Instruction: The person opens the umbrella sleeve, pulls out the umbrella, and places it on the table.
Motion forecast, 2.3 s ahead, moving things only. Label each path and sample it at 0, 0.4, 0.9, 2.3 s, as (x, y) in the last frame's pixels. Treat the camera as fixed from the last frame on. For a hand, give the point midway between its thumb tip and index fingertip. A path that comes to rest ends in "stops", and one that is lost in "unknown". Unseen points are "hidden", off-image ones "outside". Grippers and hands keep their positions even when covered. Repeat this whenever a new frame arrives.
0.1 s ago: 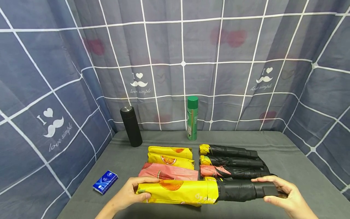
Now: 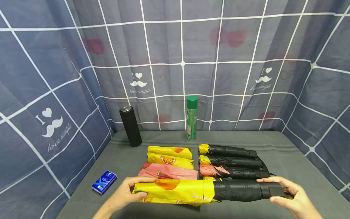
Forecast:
yellow fruit-print umbrella sleeve: (174, 191) (163, 190) (170, 206) (171, 207)
black and yellow folded umbrella: (236, 190) (256, 193) (253, 196) (244, 200)
left hand: (149, 188) (138, 187) (146, 198) (152, 201)
right hand: (268, 192) (292, 196) (287, 197) (272, 202)

